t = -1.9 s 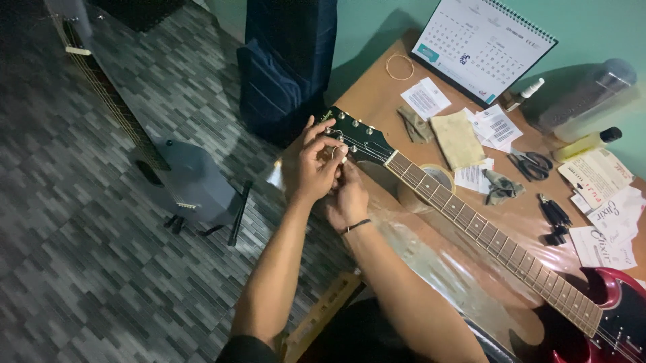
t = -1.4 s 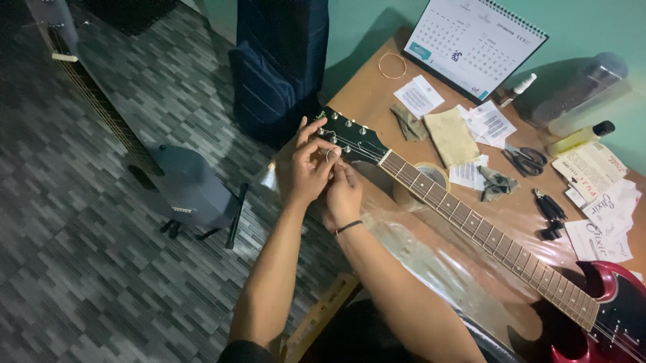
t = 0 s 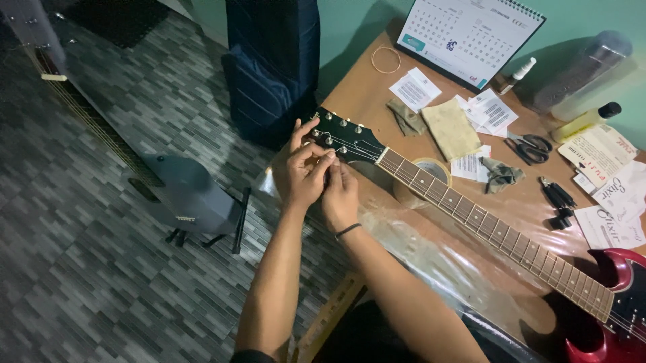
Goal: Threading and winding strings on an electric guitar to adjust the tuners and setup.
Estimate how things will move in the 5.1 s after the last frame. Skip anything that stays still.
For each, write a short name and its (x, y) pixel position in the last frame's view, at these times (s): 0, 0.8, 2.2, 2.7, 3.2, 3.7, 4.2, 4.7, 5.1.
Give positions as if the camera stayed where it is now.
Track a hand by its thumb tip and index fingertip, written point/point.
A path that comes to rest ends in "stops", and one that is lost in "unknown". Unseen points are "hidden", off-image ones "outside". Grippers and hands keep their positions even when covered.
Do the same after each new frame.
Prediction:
right hand: (336, 157)/(319, 169) (332, 164)/(338, 166) (336, 161)/(333, 172) (333, 161)/(334, 169) (333, 164)/(328, 172) (339, 161)/(325, 173) (336, 164)/(329, 172) (336, 163)/(335, 177) (335, 165)/(332, 172)

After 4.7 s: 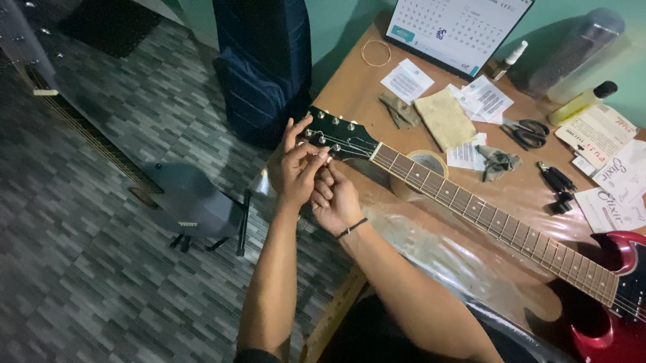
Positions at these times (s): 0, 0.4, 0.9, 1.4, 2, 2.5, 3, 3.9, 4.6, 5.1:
left hand: (327, 149)/(326, 155) (325, 150)/(326, 158) (324, 149)/(327, 152) (338, 156)/(331, 150) (333, 153)/(330, 150) (330, 153)/(330, 153) (329, 150)/(331, 161) (326, 153)/(327, 160) (331, 154)/(330, 159) (336, 155)/(332, 156)
right hand: (329, 160)/(329, 175) (329, 163)/(326, 170) (331, 157)/(323, 167) (331, 161)/(320, 172) (331, 161)/(320, 154) (327, 159)/(330, 165) (325, 157)/(330, 166) (325, 165)/(322, 171) stops

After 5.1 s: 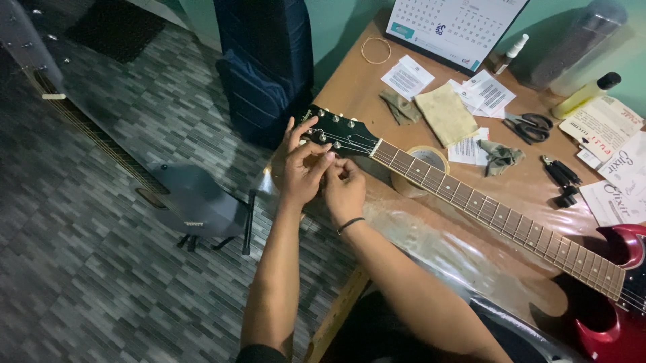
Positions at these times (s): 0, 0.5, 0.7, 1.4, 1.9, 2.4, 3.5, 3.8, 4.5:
left hand: (336, 152)/(332, 153) (337, 151)/(331, 152) (336, 151)/(331, 152) (334, 151)/(332, 155) (334, 151)/(331, 153) (349, 152)/(333, 151) (343, 157)/(337, 150) (345, 155)/(337, 146) (345, 150)/(333, 146)
right hand: (332, 158)/(326, 168) (327, 156)/(327, 166) (332, 157)/(328, 164) (330, 158)/(324, 165) (330, 159)/(327, 165) (339, 161)/(331, 170) (330, 174)/(324, 164) stops

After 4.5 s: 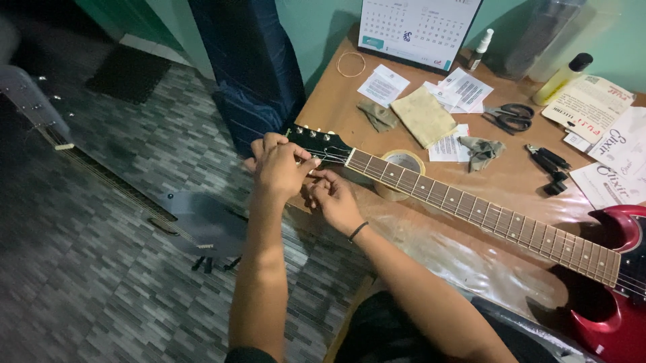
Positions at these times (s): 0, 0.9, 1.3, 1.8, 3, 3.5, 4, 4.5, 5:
left hand: (317, 163)/(306, 161) (311, 161)/(300, 168) (313, 165)/(301, 169) (315, 167)/(304, 172) (307, 169)/(306, 162) (297, 152)/(301, 140) (303, 140)/(310, 145) (301, 144)/(308, 148) (300, 153)/(304, 150)
right hand: (309, 189)/(306, 177) (326, 158)/(333, 157) (329, 154)/(341, 157) (330, 151)/(343, 160) (337, 173)/(340, 164) (341, 159)/(339, 151) (343, 158)/(343, 151) stops

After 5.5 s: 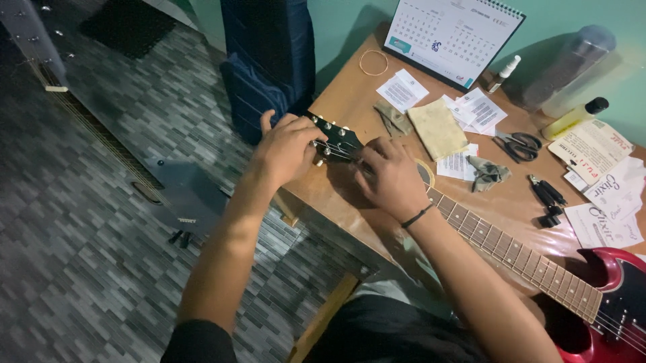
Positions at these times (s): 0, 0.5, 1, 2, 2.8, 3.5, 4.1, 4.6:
left hand: (312, 145)/(321, 139) (328, 167)/(317, 164) (317, 161)/(324, 174) (316, 158)/(327, 172) (322, 162)/(320, 173) (483, 264)/(474, 254) (619, 348)/(587, 338) outside
right hand: (355, 170)/(359, 158) (349, 198)/(359, 192) (343, 219)/(348, 210) (343, 219)/(349, 213) (436, 199)/(437, 190) (637, 310)/(636, 301) outside outside

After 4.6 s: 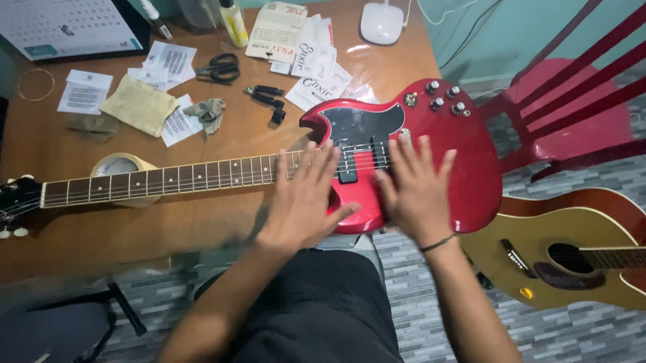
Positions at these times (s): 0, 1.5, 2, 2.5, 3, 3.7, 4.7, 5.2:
left hand: (363, 206)/(338, 150) (266, 197)/(259, 158) (105, 194)/(88, 166) (250, 180)/(246, 148) (363, 194)/(355, 151) (168, 201)/(142, 179) (58, 213)/outside (50, 232)/(34, 233)
right hand: (377, 173)/(390, 141) (278, 200)/(286, 154) (132, 234)/(114, 180) (266, 196)/(266, 153) (369, 184)/(393, 142) (211, 193)/(204, 177) (200, 198)/(202, 189) (41, 209)/(43, 205)

